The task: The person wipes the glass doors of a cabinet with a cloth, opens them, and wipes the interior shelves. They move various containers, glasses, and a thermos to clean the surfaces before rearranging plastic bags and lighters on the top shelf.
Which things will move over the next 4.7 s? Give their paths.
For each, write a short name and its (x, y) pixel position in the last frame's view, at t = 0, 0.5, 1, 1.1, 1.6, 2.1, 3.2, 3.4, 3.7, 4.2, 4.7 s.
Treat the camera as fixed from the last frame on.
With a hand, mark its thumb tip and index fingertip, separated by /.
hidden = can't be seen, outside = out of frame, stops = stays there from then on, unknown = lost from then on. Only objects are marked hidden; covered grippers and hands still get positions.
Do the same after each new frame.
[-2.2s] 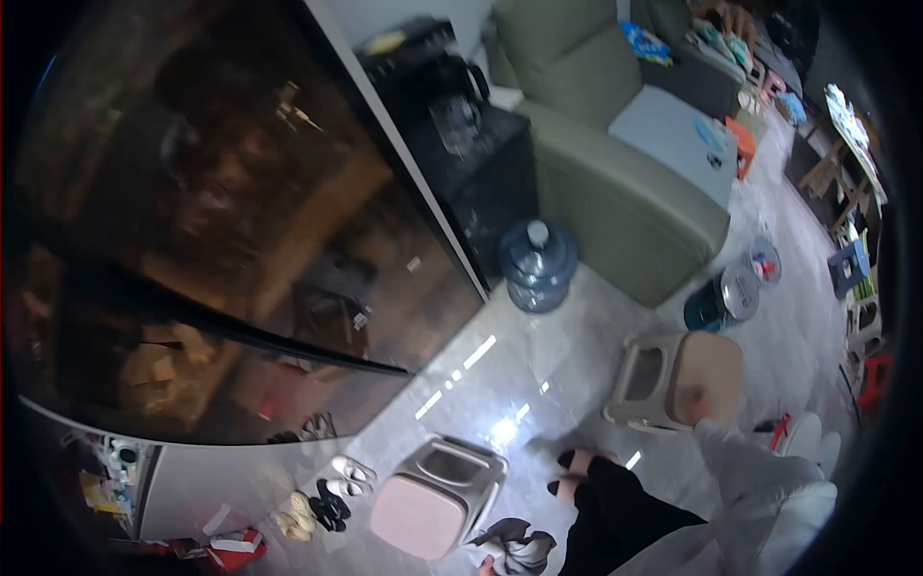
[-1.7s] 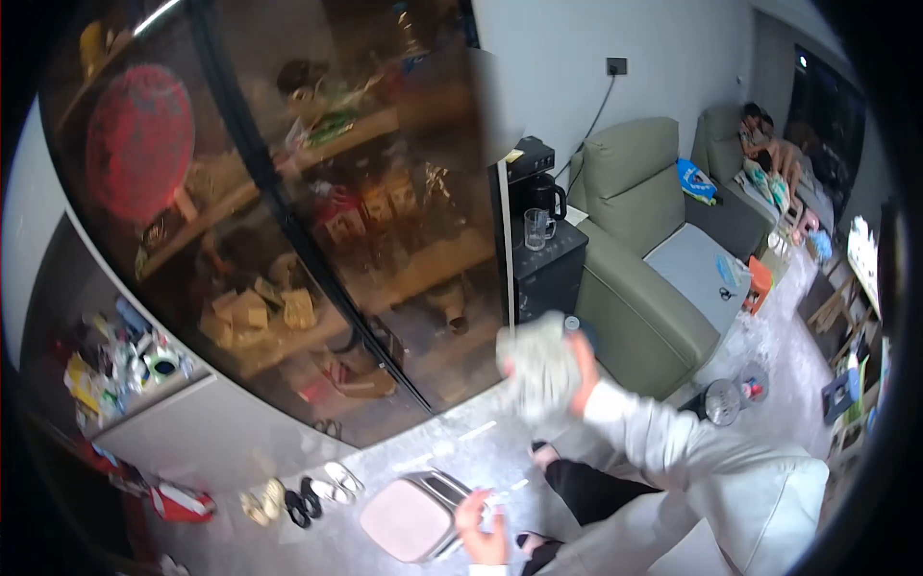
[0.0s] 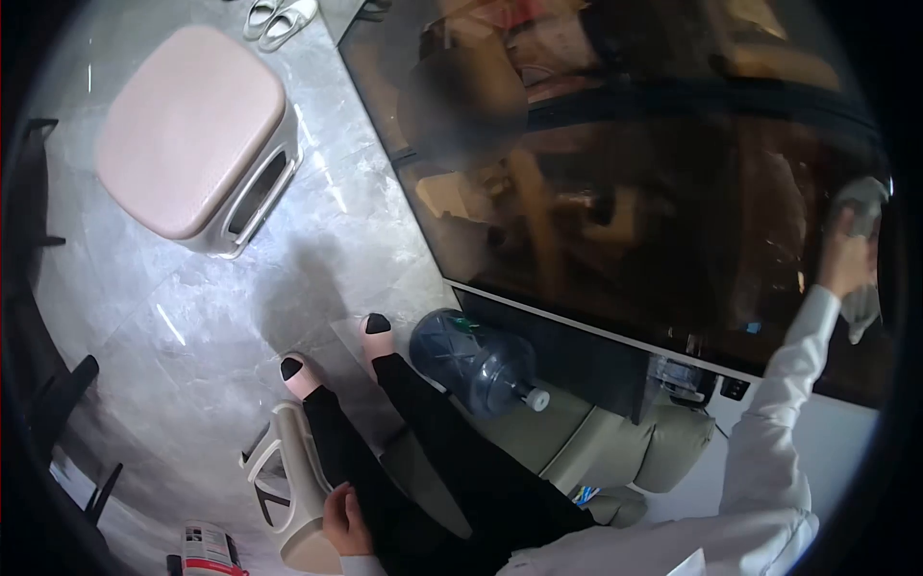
light grey cleaning cloth: (862, 245) (631, 245) (459, 253) (456, 205) (504, 237) (568, 302) (814, 325) (783, 334) (495, 264) (811, 260) (533, 289)

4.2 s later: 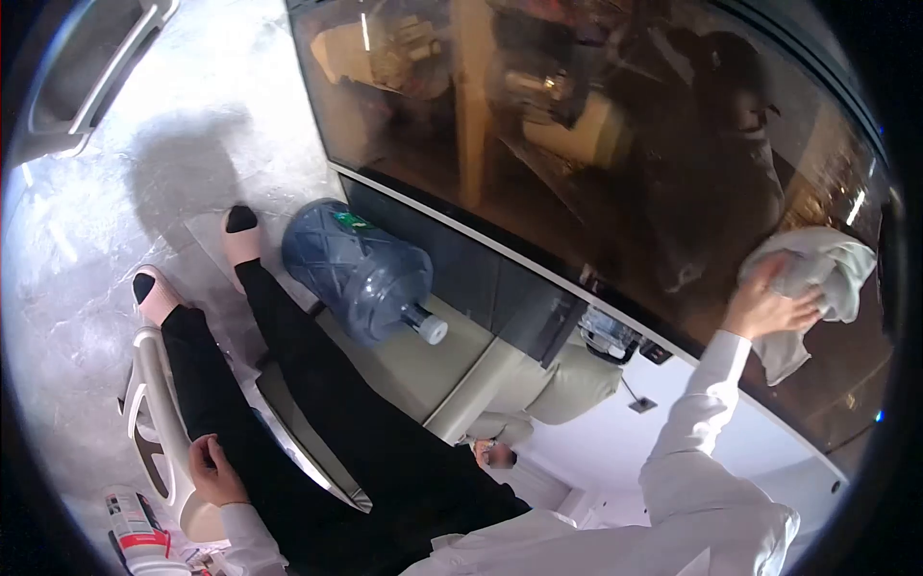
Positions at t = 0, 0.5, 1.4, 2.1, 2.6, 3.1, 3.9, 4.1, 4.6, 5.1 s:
light grey cleaning cloth: (815, 285) (447, 192) (316, 50) (252, 283) hidden hidden (788, 482) (709, 458) (603, 357) (432, 266)
black-framed tinted glass cabinet door: (606, 144) (606, 144) (606, 144) (606, 144) (665, 245) (640, 287) (471, 423) (483, 416) (489, 459) (401, 377)
left hand: (209, 440)/(212, 439) (231, 446)/(232, 445) (211, 424)/(213, 424) (179, 410)/(164, 352) unknown
right hand: (773, 254)/(810, 259) (445, 200)/(451, 181) (310, 60)/(313, 41) (259, 327)/(261, 289) (762, 1)/(773, 49) unknown

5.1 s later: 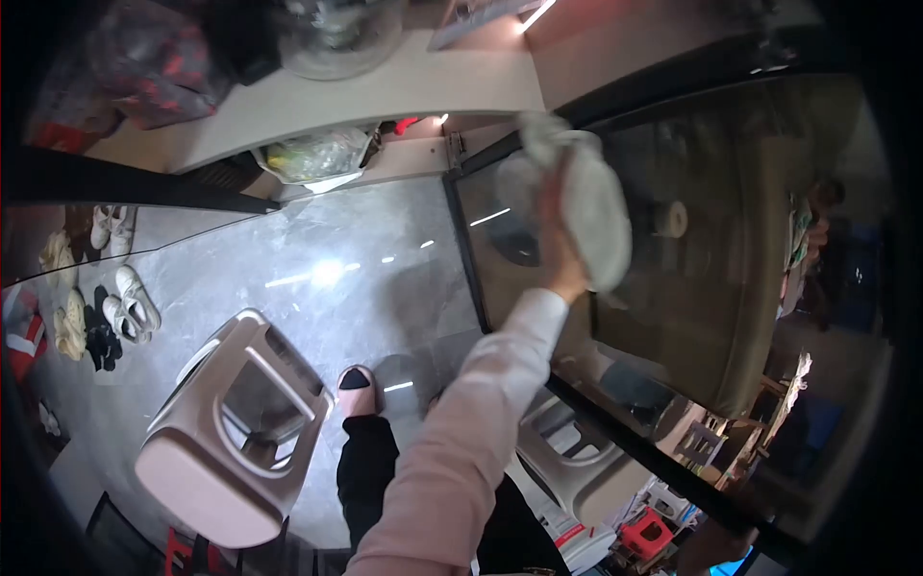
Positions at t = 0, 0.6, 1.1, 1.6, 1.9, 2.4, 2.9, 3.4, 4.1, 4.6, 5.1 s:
light grey cleaning cloth: (584, 202) (546, 177) (469, 178) (450, 115) (430, 128) (404, 226) (399, 167) (394, 204) (420, 137) (422, 89) (390, 147)
black-framed tinted glass cabinet door: (685, 274) (669, 262) (641, 257) (627, 246) (629, 242) (624, 247) (611, 248) (622, 245) (615, 246) stops
left hand: (570, 196)/(579, 171) (572, 225)/(575, 202) (471, 170)/(474, 155) (465, 116)/(454, 91) (435, 152)/(433, 141) (405, 212)/(413, 188) (374, 165)/(375, 148) (379, 189)/(372, 182) (417, 142)/(419, 135) (402, 88)/(391, 58) (390, 159)/(379, 139)
right hand: (750, 524)/(755, 508) (755, 534)/(765, 508) (759, 537)/(775, 510) (742, 540)/(760, 527) (744, 552)/(764, 542) (731, 546)/(747, 553) (737, 527)/(752, 537) (741, 565)/(759, 542) (736, 549)/(755, 540) (746, 547)/(759, 522) (748, 548)/(762, 524)

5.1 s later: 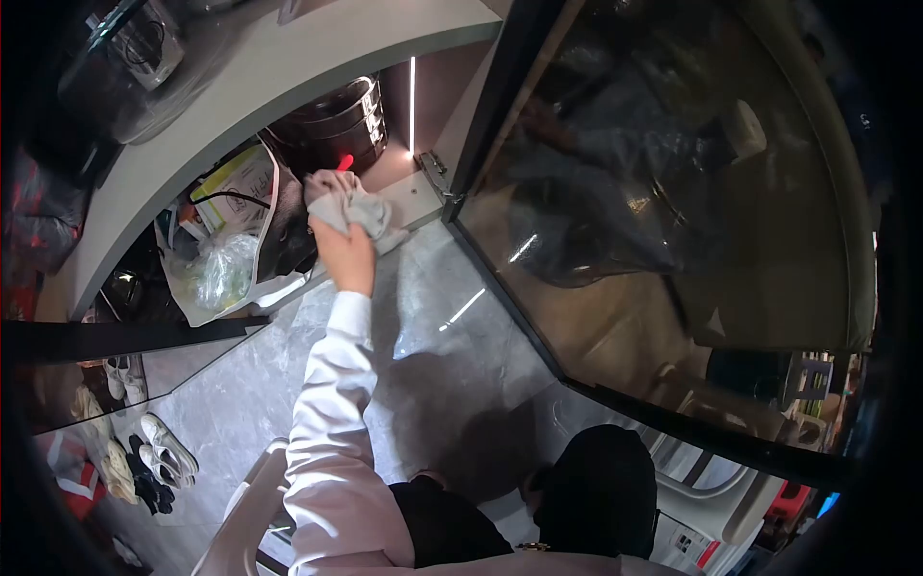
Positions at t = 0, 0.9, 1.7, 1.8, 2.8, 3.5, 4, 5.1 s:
light grey cleaning cloth: (349, 206) (363, 223) (391, 133) (391, 135) (537, 140) (494, 253) hidden (871, 246)
black-framed tinted glass cabinet door: (685, 216) (713, 202) (692, 219) (691, 218) (705, 221) (713, 209) (707, 205) (734, 285)
left hand: (354, 220)/(333, 202) (376, 238)/(361, 226) (408, 125)/(410, 136) (410, 128)/(409, 139) (576, 257)/(578, 172) (456, 216)/(465, 218) (417, 65)/(399, 59) unknown

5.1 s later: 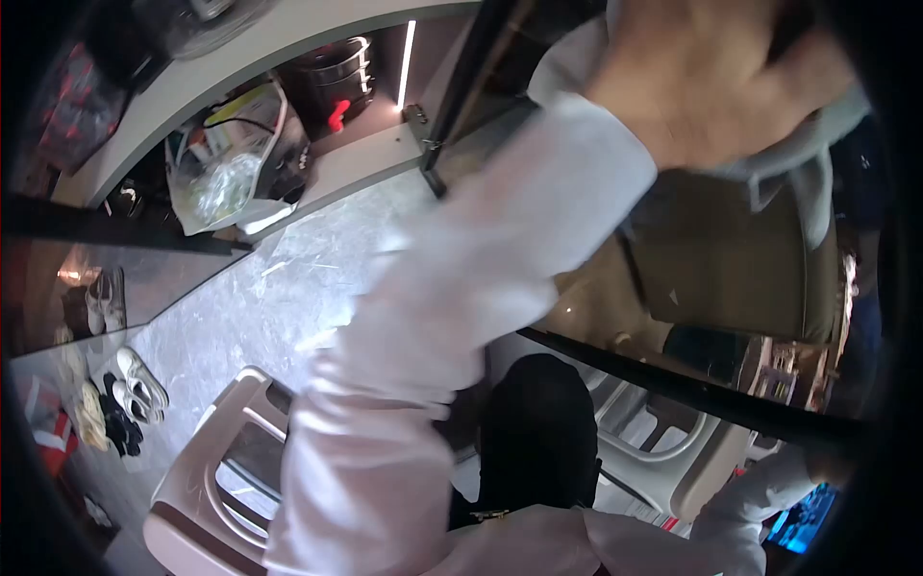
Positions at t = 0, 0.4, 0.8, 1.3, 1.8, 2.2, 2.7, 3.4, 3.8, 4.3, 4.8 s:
light grey cleaning cloth: (772, 144) (468, 173) (526, 311) (834, 161) (568, 331) (775, 525) hidden hidden hidden hidden hidden
black-framed tinted glass cabinet door: (678, 230) (673, 194) (682, 194) (672, 177) (717, 215) (726, 189) (808, 169) hidden hidden hidden hidden
left hand: (795, 110)/(802, 58) (476, 179)/(476, 167) (533, 288)/(541, 281) unknown

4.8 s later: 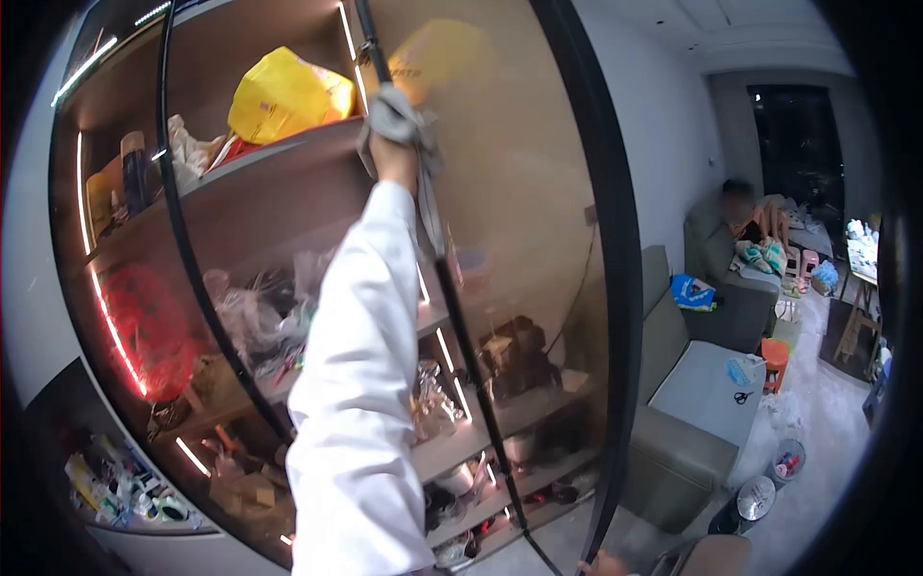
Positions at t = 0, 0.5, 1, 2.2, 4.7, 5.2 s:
light grey cleaning cloth: (404, 132) (479, 375) (376, 514) (405, 490) hidden hidden
black-framed tinted glass cabinet door: (526, 266) (530, 254) (589, 370) stops
left hand: (395, 115)/(390, 108) (456, 348)/(467, 348) (356, 518)/(368, 504) (331, 469)/(307, 462) unknown
right hand: (577, 567)/(589, 563) (580, 560)/(594, 554) outside (417, 481)/(399, 476) unknown

